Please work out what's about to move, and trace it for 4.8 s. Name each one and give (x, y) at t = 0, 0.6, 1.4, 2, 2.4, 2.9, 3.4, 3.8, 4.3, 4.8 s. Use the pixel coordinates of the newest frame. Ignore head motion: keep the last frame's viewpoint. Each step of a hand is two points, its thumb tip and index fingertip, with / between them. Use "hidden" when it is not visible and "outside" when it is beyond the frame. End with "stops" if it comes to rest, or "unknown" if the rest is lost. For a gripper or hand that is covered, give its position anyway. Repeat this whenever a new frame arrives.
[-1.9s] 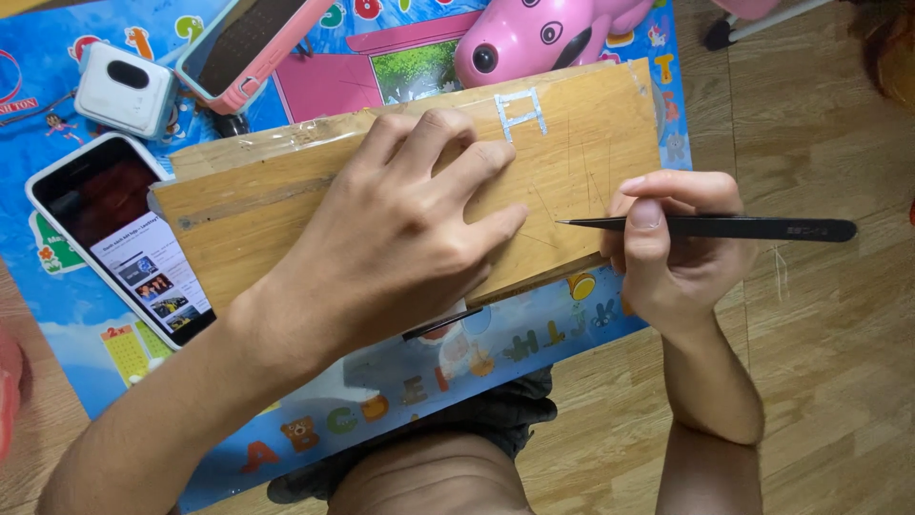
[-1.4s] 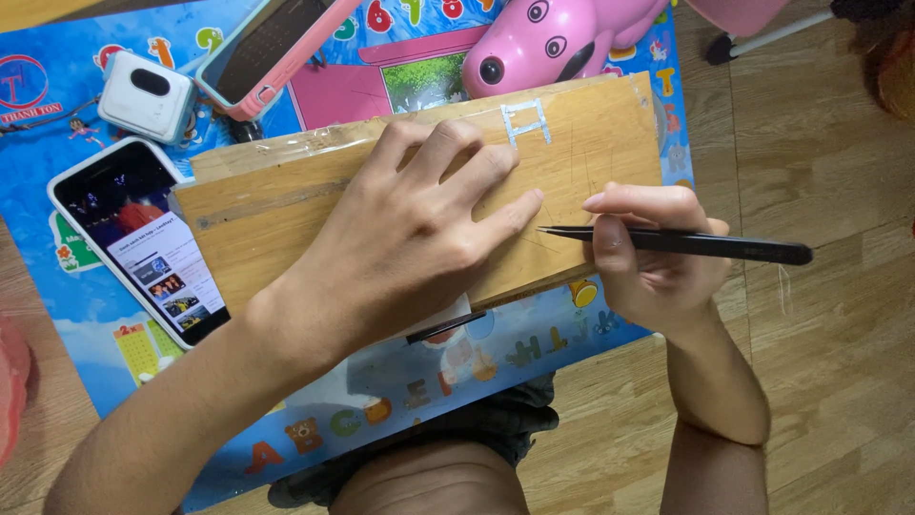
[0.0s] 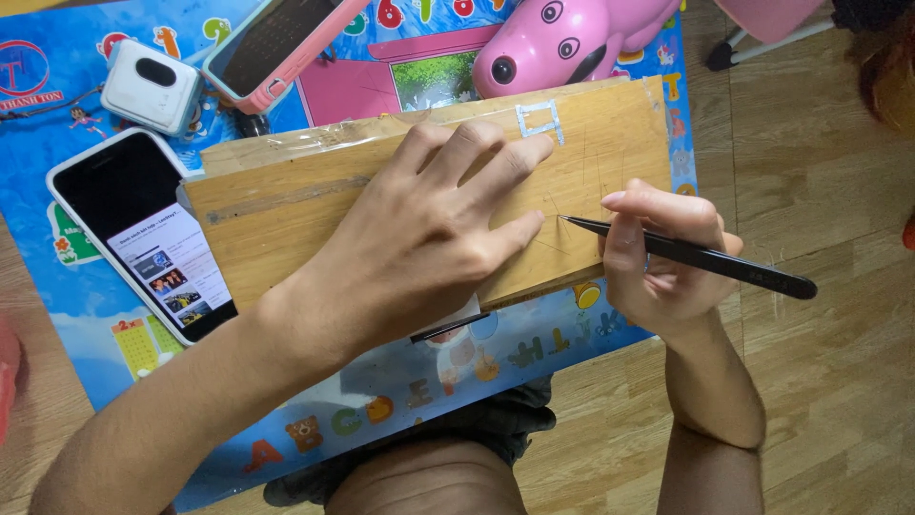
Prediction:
black tweezers: (691, 255) (694, 255) (728, 261) (697, 232) (691, 225) (749, 273) (673, 310) (672, 281) (675, 288) (669, 302)
left hand: (510, 209)/(504, 214) (512, 215)/(518, 218) (506, 207)/(507, 215) (514, 225)/(523, 234) (521, 226)/(524, 230) (505, 201)/(528, 201) (502, 441)/(460, 446) (509, 481)/(516, 486) (494, 461)/(501, 469) (498, 456)/(503, 464)
right hand: (624, 215)/(621, 204) (628, 213)/(625, 203) (660, 216)/(655, 211) (632, 191)/(626, 184) (624, 185)/(619, 174) (676, 238)/(679, 227) (600, 268)/(601, 259) (604, 243)/(607, 229) (608, 250)/(601, 245) (600, 277)/(610, 245)

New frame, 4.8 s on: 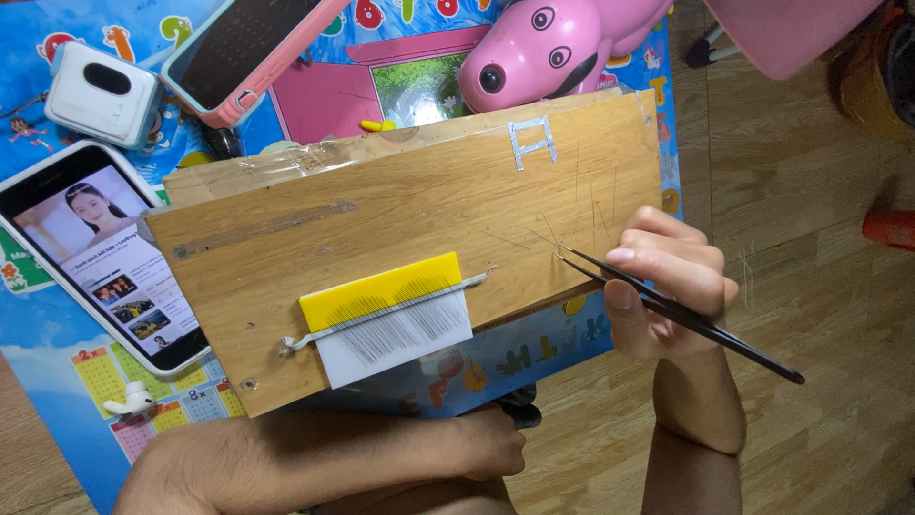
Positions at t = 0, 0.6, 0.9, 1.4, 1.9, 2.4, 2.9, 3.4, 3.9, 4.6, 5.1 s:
black tweezers: (682, 315) (690, 299) (689, 299) (714, 286) (724, 259) (800, 378) (790, 423) (790, 422) (781, 128) (757, 89) (757, 83)
left hand: (491, 453)/(496, 460) (490, 451)/(494, 456) (490, 450)/(496, 454) (492, 447)/(496, 450) (537, 445)/(531, 445) (592, 331)/(580, 261) (624, 319)/(619, 318) (605, 330)/(608, 340) (460, 481)/(459, 480) (447, 472)/(430, 465) (398, 300)/(398, 281)
right hand: (611, 289)/(620, 256) (619, 275)/(614, 252) (617, 269)/(612, 252) (643, 260)/(643, 241) (664, 227)/(672, 226) (770, 331)/(775, 313) (748, 374)/(754, 355) (757, 366)/(754, 351) (717, 90)/(709, 101) (696, 68)/(687, 71) (699, 60)/(689, 63)

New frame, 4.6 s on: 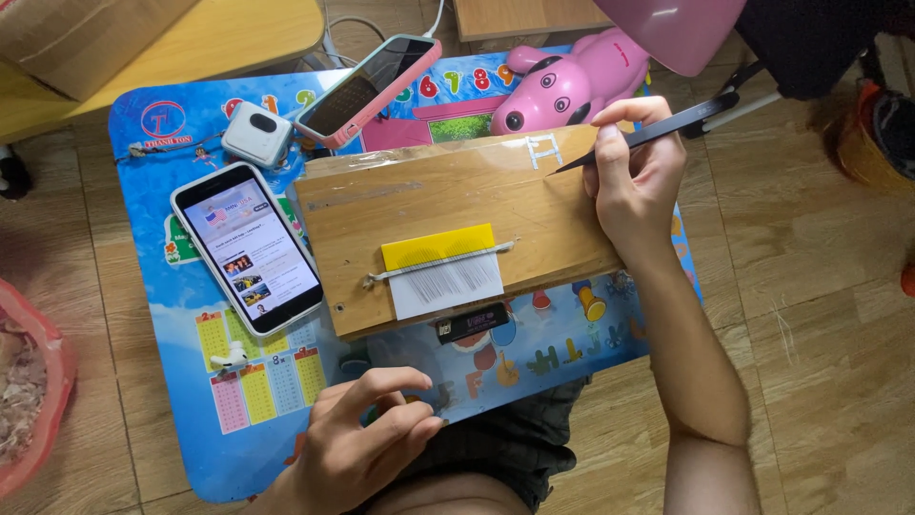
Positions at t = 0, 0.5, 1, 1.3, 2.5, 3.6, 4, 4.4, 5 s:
black tweezers: (648, 134) (649, 131) (657, 133) (650, 134) (643, 127) (673, 140) (648, 133) (640, 141) (644, 129)
left hand: (433, 421)/(421, 423) (399, 274)/(399, 260) (459, 311)/(428, 239) (453, 304)/(431, 244) stops
right hand: (605, 124)/(600, 126) (608, 120)/(602, 122) (615, 117)/(615, 119) (610, 121)/(606, 120) (609, 114)/(609, 116) (638, 121)/(640, 114) (611, 120)/(608, 113) (597, 127)/(596, 119) (618, 111)/(617, 113)

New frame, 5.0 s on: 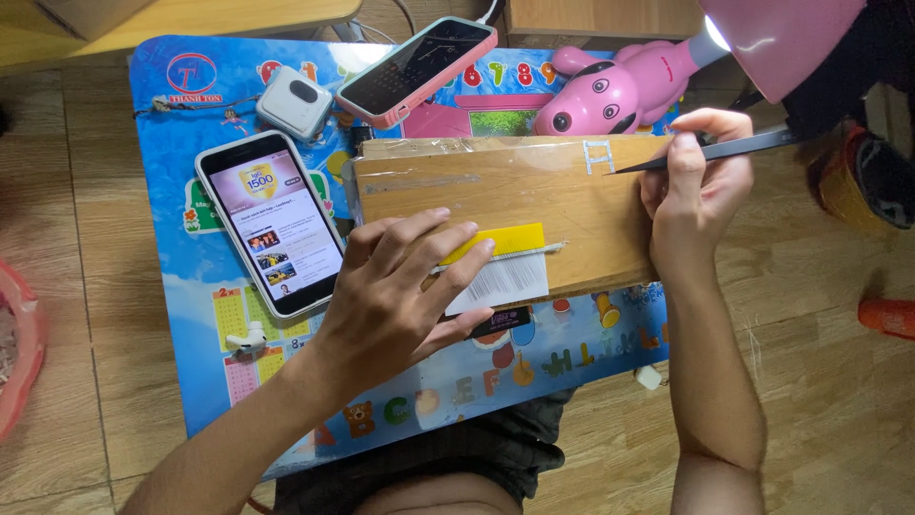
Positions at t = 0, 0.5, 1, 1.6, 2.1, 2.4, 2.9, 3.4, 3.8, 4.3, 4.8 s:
black tweezers: (708, 152) (703, 149) (724, 160) (719, 150) (713, 147) (714, 149) (719, 149) (723, 150) (713, 213) (654, 222) (648, 241)
left hand: (495, 306)/(486, 248) (494, 306)/(484, 248) (495, 307)/(486, 249) (580, 255)/(566, 206) (566, 239)/(565, 209) (557, 245)/(536, 237) (493, 205)/(503, 192) (413, 191)/(395, 201) (352, 173)/(365, 143) (441, 246)/(471, 222) (514, 295)/(496, 247)
right hand: (683, 131)/(681, 132) (675, 131)/(673, 132) (694, 141)/(692, 143) (682, 133)/(683, 136) (679, 130)/(674, 132) (678, 132)/(673, 133) (681, 133)/(677, 135) (684, 136)/(684, 136) (667, 188)/(666, 194) (608, 218)/(600, 229) (596, 239)/(587, 253)

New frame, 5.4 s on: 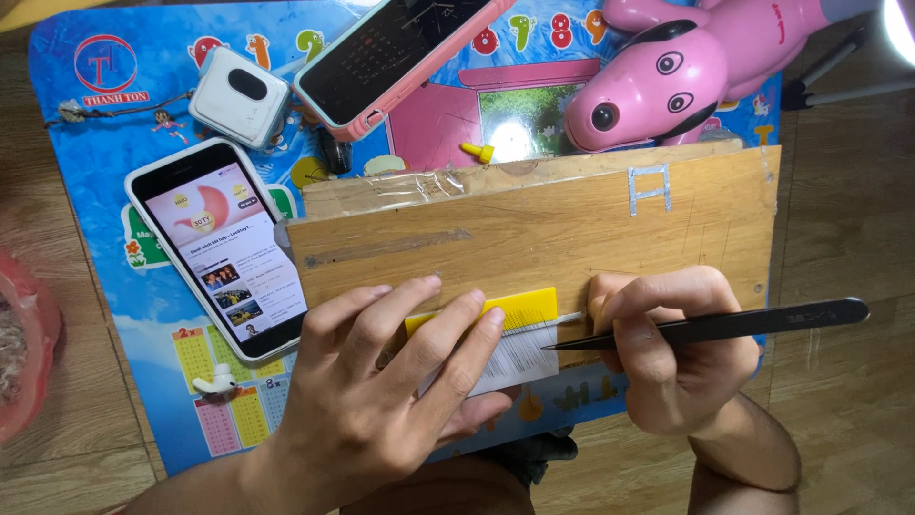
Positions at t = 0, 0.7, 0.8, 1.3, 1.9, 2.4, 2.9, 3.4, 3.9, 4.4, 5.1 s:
left hand: (513, 399)/(495, 315) (511, 397)/(497, 319) (511, 396)/(497, 318) (509, 395)/(496, 322) (507, 400)/(496, 323) (511, 405)/(499, 325) (512, 415)/(506, 321) (505, 382)/(516, 323) (499, 370)/(525, 328) (498, 370)/(519, 329) (490, 378)/(504, 311)

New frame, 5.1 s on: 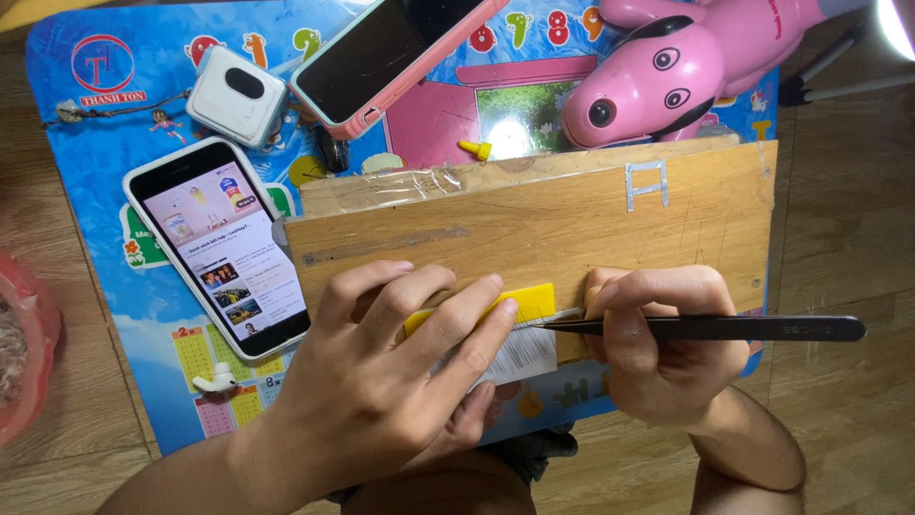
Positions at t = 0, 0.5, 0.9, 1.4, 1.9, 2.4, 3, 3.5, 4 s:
black tweezers: (701, 328) (699, 329) (649, 432) (640, 421) stops
left hand: (491, 372)/(505, 305) (486, 371)/(505, 304) (482, 367)/(506, 304) (483, 357)/(508, 304) (480, 349)/(510, 305) (476, 355)/(508, 306) (473, 353)/(509, 304) (475, 357)/(509, 306) (483, 345)/(508, 307)
right hand: (624, 308)/(621, 301) (620, 306)/(617, 301) (597, 406)/(621, 410) (583, 388)/(608, 389) (588, 390)/(611, 390) (583, 395)/(603, 390) (587, 395)/(605, 391) (586, 396)/(607, 390) (593, 394)/(614, 389)

